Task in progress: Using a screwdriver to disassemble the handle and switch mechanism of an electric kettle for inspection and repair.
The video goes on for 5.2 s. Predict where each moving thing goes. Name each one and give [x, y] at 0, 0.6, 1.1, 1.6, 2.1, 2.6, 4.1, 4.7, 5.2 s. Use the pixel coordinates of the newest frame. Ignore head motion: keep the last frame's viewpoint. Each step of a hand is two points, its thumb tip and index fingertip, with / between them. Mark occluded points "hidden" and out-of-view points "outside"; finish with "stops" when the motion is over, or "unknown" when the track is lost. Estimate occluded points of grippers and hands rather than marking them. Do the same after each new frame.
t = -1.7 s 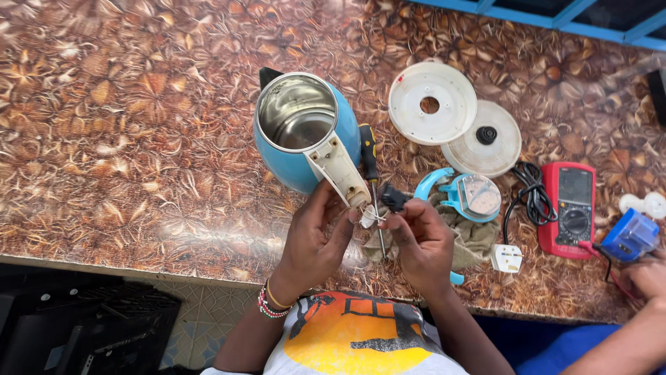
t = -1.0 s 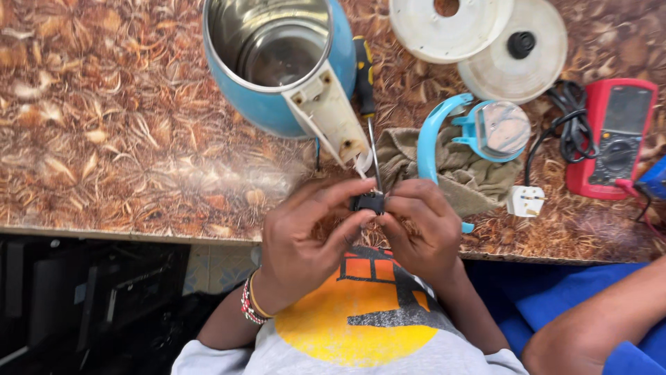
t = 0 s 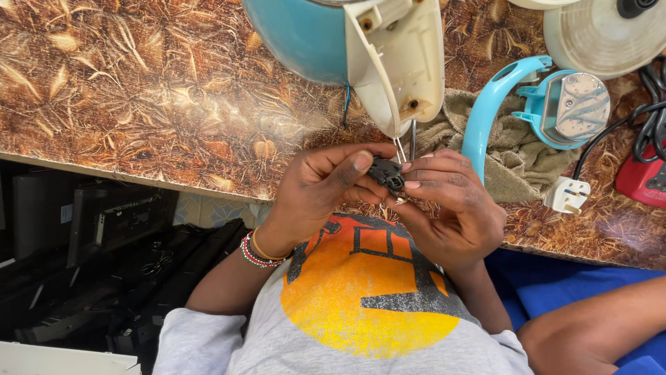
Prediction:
blue electric kettle body: [328, 36] [328, 36] [328, 36] [328, 36] [328, 36] outside outside outside outside
small black kettle switch: [386, 175] [394, 168] [392, 175] [394, 185] [460, 135] [420, 84] [437, 235] [417, 122] [412, 134]
left hand: [369, 168]/[395, 158] [373, 170]/[378, 170] [376, 173]/[373, 182] [390, 202]/[386, 172] [359, 153]/[363, 105] [406, 158]/[424, 90] [438, 103]/outside [342, 106]/[417, 87] [322, 131]/[430, 115]
right hand: [389, 202]/[414, 197] [411, 188]/[421, 172] [414, 182]/[414, 174] [417, 209]/[414, 170] [452, 172]/[491, 126] [425, 135]/[451, 93] [403, 263]/[427, 230] [370, 165]/[426, 88] [428, 193]/[473, 111]

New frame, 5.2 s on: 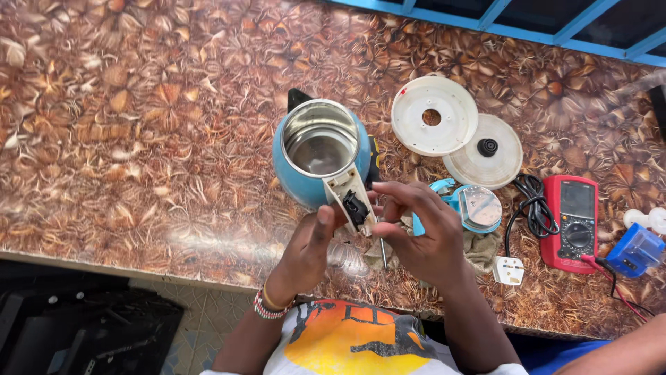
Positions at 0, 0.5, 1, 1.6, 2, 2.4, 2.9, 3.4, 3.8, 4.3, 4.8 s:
small black kettle switch: [355, 208] [355, 208] [355, 208] [355, 208] [362, 212] [413, 228] [423, 243] [418, 238] [423, 245] [412, 246] [405, 245]
left hand: [317, 206]/[373, 206] [314, 225]/[317, 222] [309, 217]/[325, 216] [320, 219]/[336, 224] [325, 224]/[342, 227] [398, 258]/[396, 229] [403, 255]/[408, 247] [398, 253]/[405, 244] [411, 266]/[409, 233] [401, 261]/[416, 264] [394, 261]/[408, 264]
right hand: [367, 230]/[376, 192] [404, 226]/[397, 207] [397, 218]/[396, 198] [384, 224]/[371, 194] [365, 234]/[356, 199] [404, 253]/[425, 222] [425, 262]/[440, 251] [417, 256]/[418, 233] [431, 256]/[416, 241] [427, 247]/[408, 234] [419, 245]/[400, 236]

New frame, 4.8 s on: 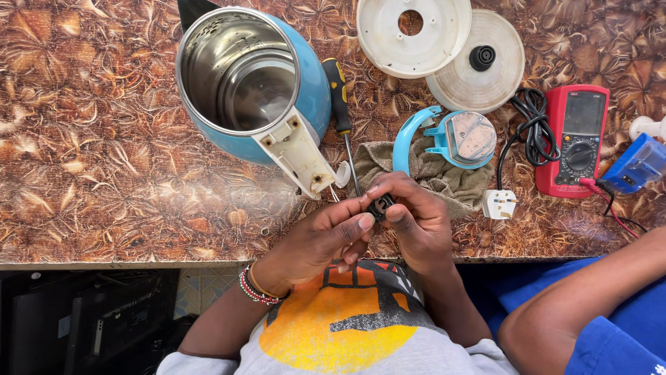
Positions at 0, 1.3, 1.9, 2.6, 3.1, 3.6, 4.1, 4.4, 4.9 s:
small black kettle switch: [380, 207] [376, 207] [391, 204] [385, 207] [319, 198] [287, 173] [310, 185] [295, 183] [291, 177]
left hand: [368, 226]/[385, 224] [363, 221]/[383, 219] [372, 233]/[379, 206] [258, 210]/[277, 189] [324, 220]/[340, 171] [316, 201]/[330, 191] [323, 207]/[335, 195] [316, 205]/[322, 157] [319, 206]/[310, 139]
right hand: [395, 210]/[373, 197] [395, 191]/[375, 192] [416, 193]/[396, 191] [387, 226]/[402, 196] [332, 207]/[320, 184] [306, 181]/[290, 155] [323, 186]/[290, 170] [311, 216]/[285, 173] [305, 197]/[285, 164]

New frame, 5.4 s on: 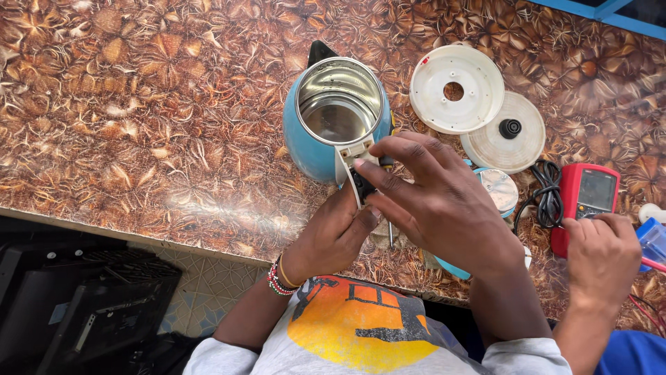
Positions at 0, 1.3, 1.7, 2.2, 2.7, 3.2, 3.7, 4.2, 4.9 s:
blue electric kettle body: [336, 119] [340, 116] [341, 103] [343, 99] [342, 105] [340, 113] [327, 97] [346, 120] [283, 113]
small black kettle switch: [361, 184] [356, 164] [344, 146] [346, 131] [365, 135] [377, 147] [314, 121] [257, 97] hidden
curved blue handle cover: [450, 267] [450, 267] [434, 201] [456, 195] [472, 181] [434, 172] [424, 212] stops
white round base cover with center hole: [456, 89] [456, 89] [456, 89] [456, 89] [456, 89] [456, 89] [456, 89] [456, 89] [457, 104]
thin blue indicator wire: hidden hidden hidden hidden hidden hidden hidden [384, 235] [343, 195]
left hand: [376, 212]/[378, 159] [367, 177]/[387, 200] [357, 155]/[377, 174] [359, 141]/[380, 157] [376, 148]/[397, 166] [391, 160]/[413, 175] [313, 111]/[337, 135] [247, 83]/[268, 108] [193, 124]/[191, 131]
right hand: [370, 207]/[360, 170] [400, 201]/[395, 149] [420, 231]/[448, 188] [449, 225]/[476, 182] [475, 250]/[495, 192] [442, 237]/[471, 191] [429, 250]/[431, 220] [406, 218]/[438, 167] [423, 155]/[438, 139]

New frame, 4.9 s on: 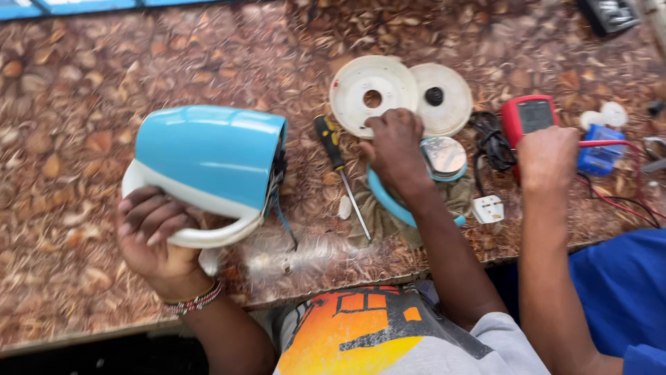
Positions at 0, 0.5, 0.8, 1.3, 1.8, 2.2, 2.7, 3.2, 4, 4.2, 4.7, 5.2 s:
blue electric kettle body: [208, 167] [194, 186] [193, 199] [182, 220] stops
white round base cover with center hole: [374, 96] [342, 152] [340, 216] [340, 217] [338, 248] [236, 341] [237, 334] [270, 315] [299, 255] [304, 256] [306, 267] [306, 265]
thin blue indicator wire: [283, 219] [263, 232] [260, 248] [258, 257] [258, 257] [258, 257] [260, 261] [258, 261] [257, 259] [260, 260] [256, 263] [263, 260]
left hand: [126, 209]/[124, 216] [113, 230]/[161, 234] [133, 256]/[150, 237] [140, 269]/[129, 259] [198, 317]/[215, 299] outside/[231, 344] [219, 351]/[242, 341] [216, 319]/[261, 299] [265, 277]/[264, 248] [267, 276]/[266, 246] [277, 295]/[265, 257] [276, 293]/[267, 256]
right hand: [360, 151]/[368, 133] [391, 174]/[385, 158] [365, 258]/[379, 239] [366, 262]/[382, 247] [372, 310]/[384, 300] [321, 288]/[322, 286] [291, 280]/[286, 274] [292, 288]/[285, 280] [284, 253]/[278, 250] [289, 252]/[282, 250] [285, 269]/[283, 266] [293, 276]/[293, 271]

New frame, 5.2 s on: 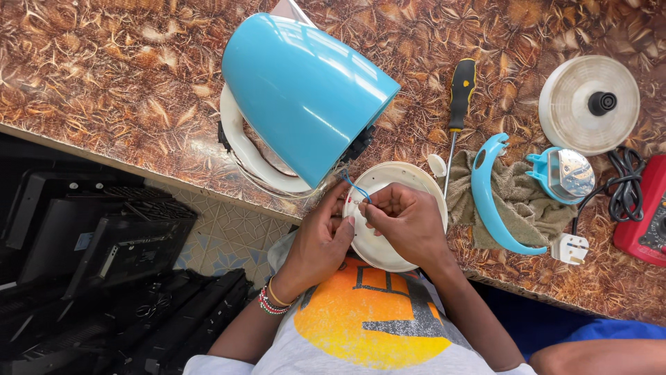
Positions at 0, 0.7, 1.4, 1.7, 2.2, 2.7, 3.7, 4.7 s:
thin blue indicator wire: [356, 187] [352, 189] [348, 187] [347, 188] [351, 186] [350, 186] [359, 183] [339, 190]
left hand: [347, 225]/[350, 183] [352, 224]/[354, 181] [357, 217]/[358, 170] [348, 222]/[353, 178] [355, 219]/[359, 173] [356, 206]/[362, 173] [354, 197]/[360, 175] [344, 206]/[351, 198]
right hand: [367, 216]/[368, 211] [374, 207]/[367, 200] [365, 207]/[364, 203] [365, 209]/[365, 199] [372, 201]/[364, 195] [371, 201]/[368, 197] [372, 202]/[371, 197] [436, 253]/[427, 235]

